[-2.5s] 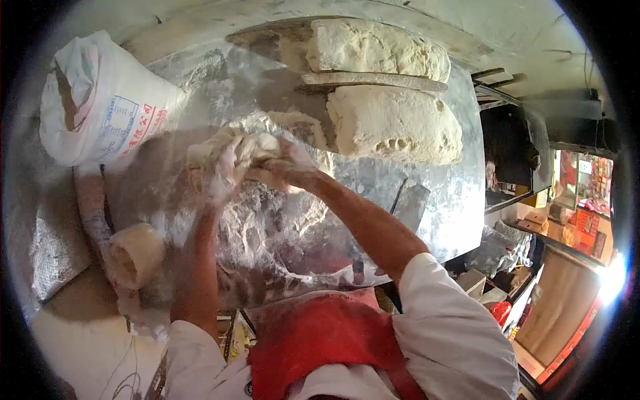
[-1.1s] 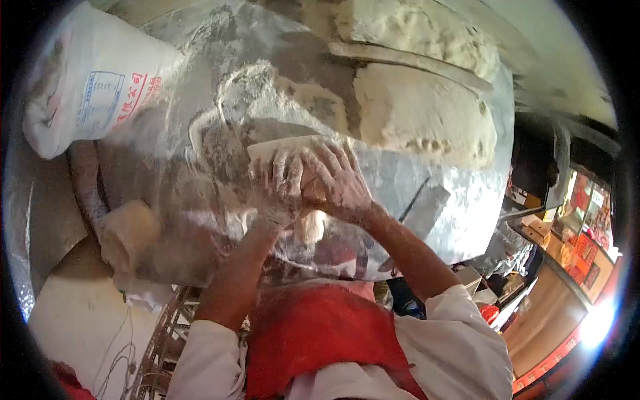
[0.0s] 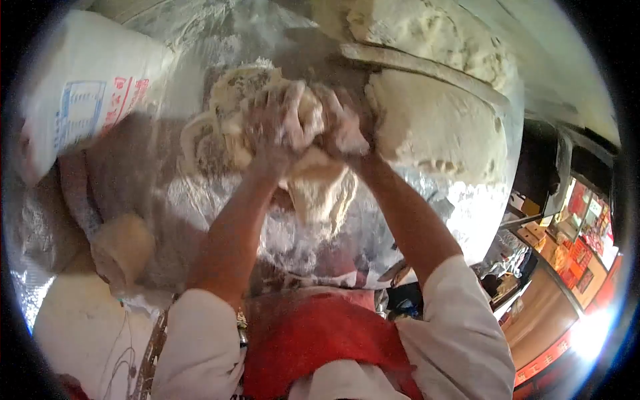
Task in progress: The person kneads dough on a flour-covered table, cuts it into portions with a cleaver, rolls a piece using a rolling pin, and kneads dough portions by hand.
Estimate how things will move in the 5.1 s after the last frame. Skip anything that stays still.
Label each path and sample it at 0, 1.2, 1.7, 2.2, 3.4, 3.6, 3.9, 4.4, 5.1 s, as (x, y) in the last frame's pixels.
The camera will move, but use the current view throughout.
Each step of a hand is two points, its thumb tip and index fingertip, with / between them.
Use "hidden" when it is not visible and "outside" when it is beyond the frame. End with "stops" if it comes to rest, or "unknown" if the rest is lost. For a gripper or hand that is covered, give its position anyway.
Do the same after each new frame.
small dough lump: (305, 150) (280, 191) (275, 153) (249, 197) (292, 204) (292, 210) (288, 204) (353, 179) (284, 210)
large dough slab: (438, 128) (438, 128) (438, 128) (438, 128) (435, 114) (435, 112) (441, 115) stops
left hand: (314, 114)/(298, 86) (299, 208)/(284, 175) (293, 164)/(282, 128) (266, 226)/(257, 202) (363, 152)/(333, 105) (265, 154)/(236, 118) (256, 191)/(226, 172) (367, 189)/(343, 139) (300, 228)/(288, 202)
right hand: (308, 123)/(314, 85) (289, 218)/(299, 173) (288, 186)/(302, 130) (280, 236)/(280, 183) (422, 64)/(425, 45) (422, 64)/(427, 45) (406, 102)/(418, 65) (347, 231)/(374, 193) (308, 237)/(316, 206)

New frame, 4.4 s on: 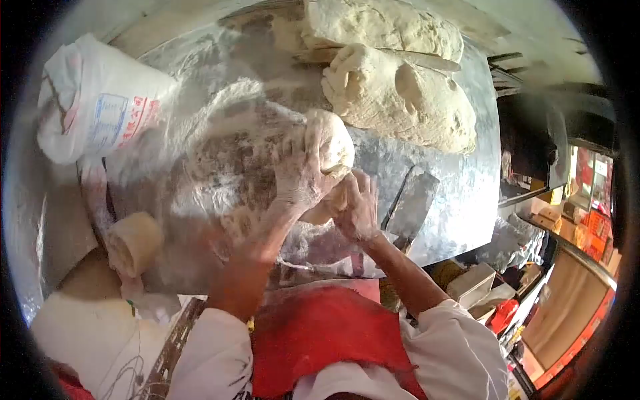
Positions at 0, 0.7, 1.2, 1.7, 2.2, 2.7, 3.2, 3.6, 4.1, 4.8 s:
small dough lump: (325, 160) (269, 193) (259, 171) (258, 193) (251, 153) (263, 169) (261, 183) (251, 148) (234, 203) (290, 122)
left hand: (333, 161)/(306, 123) (284, 207)/(267, 179) (263, 147)/(244, 128) (259, 182)/(251, 167) (226, 123)/(215, 111) (255, 165)/(245, 146) (252, 170)/(242, 151) (247, 137)/(234, 120) (225, 208)/(204, 186) (304, 228)/(305, 201)
right hand: (328, 208)/(343, 167) (293, 218)/(296, 187) (256, 139)/(264, 122) (271, 223)/(267, 205) (240, 149)/(249, 103) (264, 181)/(259, 142) (261, 203)/(261, 161) (247, 164)/(254, 116) (243, 230)/(229, 199) (309, 147)/(329, 113)

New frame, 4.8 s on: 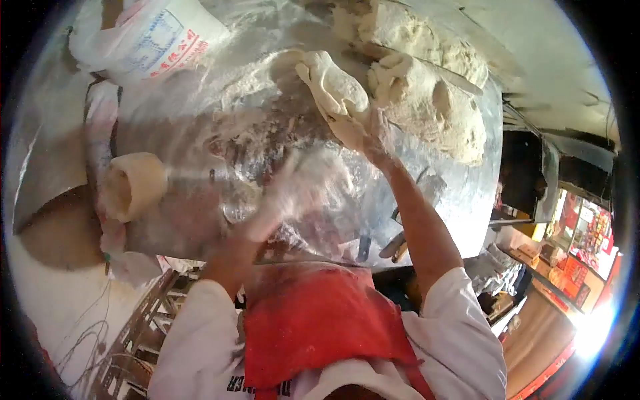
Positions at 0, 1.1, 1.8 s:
small dough lump: (335, 98) (314, 113) (305, 127)
left hand: (324, 201)/(331, 175) (318, 116)/(313, 98) (307, 98)/(293, 79)
right hand: (349, 124)/(371, 101) (317, 142)/(330, 137) (295, 83)/(318, 65)

